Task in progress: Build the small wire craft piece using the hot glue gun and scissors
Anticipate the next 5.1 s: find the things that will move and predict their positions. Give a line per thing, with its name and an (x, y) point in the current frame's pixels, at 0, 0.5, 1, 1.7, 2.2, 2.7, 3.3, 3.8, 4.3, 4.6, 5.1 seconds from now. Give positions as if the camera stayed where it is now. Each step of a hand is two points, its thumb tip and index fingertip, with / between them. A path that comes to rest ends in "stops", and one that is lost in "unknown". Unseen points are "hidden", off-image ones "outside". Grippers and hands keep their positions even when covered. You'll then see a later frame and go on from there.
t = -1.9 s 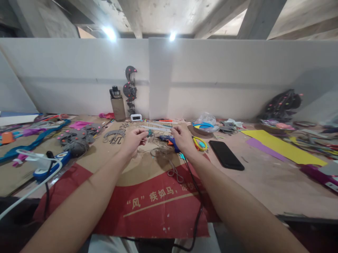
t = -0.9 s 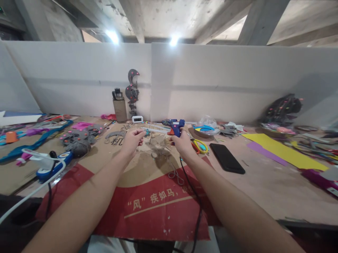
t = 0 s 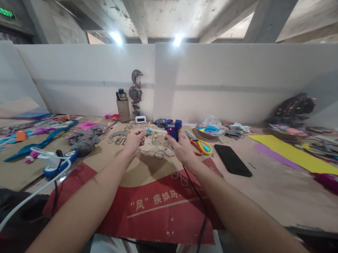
blue hot glue gun: (173, 129) (165, 130) (166, 130) (165, 131) (163, 133) (171, 138) hidden hidden hidden hidden hidden
small teal craft piece with gray yarn: (148, 132) (149, 132) (149, 132) (149, 132) (147, 131) (154, 133) (163, 138) (162, 141) (160, 149) stops
left hand: (148, 131)/(146, 133) (149, 131)/(145, 132) (149, 131)/(146, 132) (149, 131)/(146, 132) (148, 130)/(145, 132) (154, 134)/(151, 133) (163, 139)/(160, 139) (161, 137)/(160, 142) (161, 142)/(158, 149) (161, 146)/(160, 149) (161, 146)/(159, 150)
right hand: (168, 135)/(167, 136) (165, 139)/(164, 131) (165, 139)/(164, 132) (165, 139)/(164, 133) (164, 140)/(163, 133) (171, 141)/(174, 144) (165, 136)/(165, 136) (165, 139)/(163, 141) (161, 146)/(159, 148) stops

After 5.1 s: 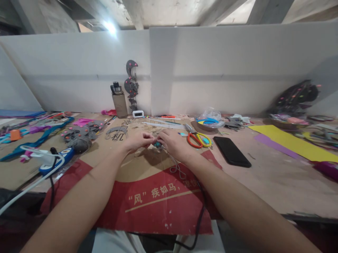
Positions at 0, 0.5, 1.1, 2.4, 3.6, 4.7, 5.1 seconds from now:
small teal craft piece with gray yarn: (158, 144) (156, 138) (157, 137) (157, 134) (157, 134) (159, 134) (160, 135)
left hand: (158, 140)/(156, 144) (156, 136)/(154, 138) (157, 138)/(156, 134) (158, 137)/(153, 135) (160, 138)/(156, 136) (162, 136)/(158, 136) (164, 138)/(160, 135)
right hand: (157, 140)/(157, 142) (158, 140)/(160, 141) (161, 137)/(162, 139) (162, 133)/(164, 136) (162, 131)/(164, 138) (163, 128)/(166, 139) (162, 128)/(166, 140)

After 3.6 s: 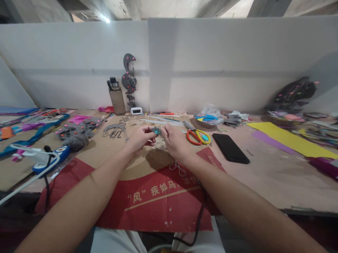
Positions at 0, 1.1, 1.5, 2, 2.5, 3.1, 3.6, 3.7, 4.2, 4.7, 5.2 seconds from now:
left hand: (159, 135)/(155, 133) (161, 133)/(157, 134) (163, 135)/(159, 132) (165, 136)/(161, 135) (166, 135)/(162, 136) (163, 134)/(159, 136) (159, 131)/(155, 133) (160, 130)/(156, 133) (161, 129)/(160, 131) (160, 130)/(156, 130) (160, 130)/(156, 129)
right hand: (161, 128)/(163, 136) (162, 125)/(165, 136) (162, 125)/(165, 138) (162, 126)/(166, 139) (162, 126)/(163, 139) (165, 125)/(165, 139) (160, 131)/(161, 129) (160, 131)/(161, 130) (162, 129)/(164, 126) (162, 129)/(162, 130) (162, 128)/(162, 129)

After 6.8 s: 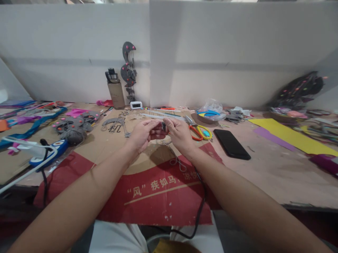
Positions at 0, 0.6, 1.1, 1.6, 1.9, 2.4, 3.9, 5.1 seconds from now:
small teal craft piece with gray yarn: (163, 126) (161, 129) (159, 126) (158, 121) (161, 123) (161, 123) (154, 121) (158, 120)
left hand: (162, 120)/(164, 124) (160, 124)/(161, 125) (157, 125)/(157, 121) (158, 124)/(156, 121) (162, 126)/(160, 122) (163, 126)/(161, 123) (159, 124)/(155, 121) (162, 123)/(159, 121)
right hand: (164, 117)/(167, 131) (162, 122)/(163, 128) (163, 121)/(165, 126) (162, 121)/(167, 130) (166, 117)/(167, 128) (166, 117)/(166, 126) (159, 125)/(162, 126) (163, 122)/(164, 121)

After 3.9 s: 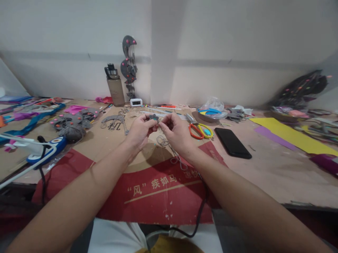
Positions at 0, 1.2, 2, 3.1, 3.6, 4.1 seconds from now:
small teal craft piece with gray yarn: (155, 119) (160, 118) (162, 122) (160, 121) (158, 122) (160, 121)

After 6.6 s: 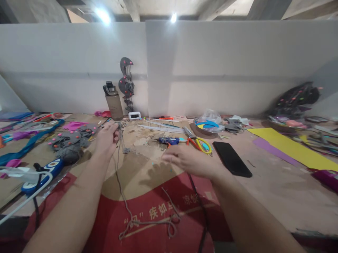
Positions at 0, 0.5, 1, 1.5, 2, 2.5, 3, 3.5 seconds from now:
blue hot glue gun: (170, 141) (172, 143) (169, 139) (163, 133) (161, 134) (160, 135) stops
small teal craft piece with gray yarn: (119, 126) (126, 129) (135, 130) stops
left hand: (120, 125)/(116, 126) (128, 128)/(126, 129) (134, 129)/(132, 130) (139, 131)/(138, 131) stops
right hand: (163, 159)/(165, 165) (176, 142)/(180, 145) unknown

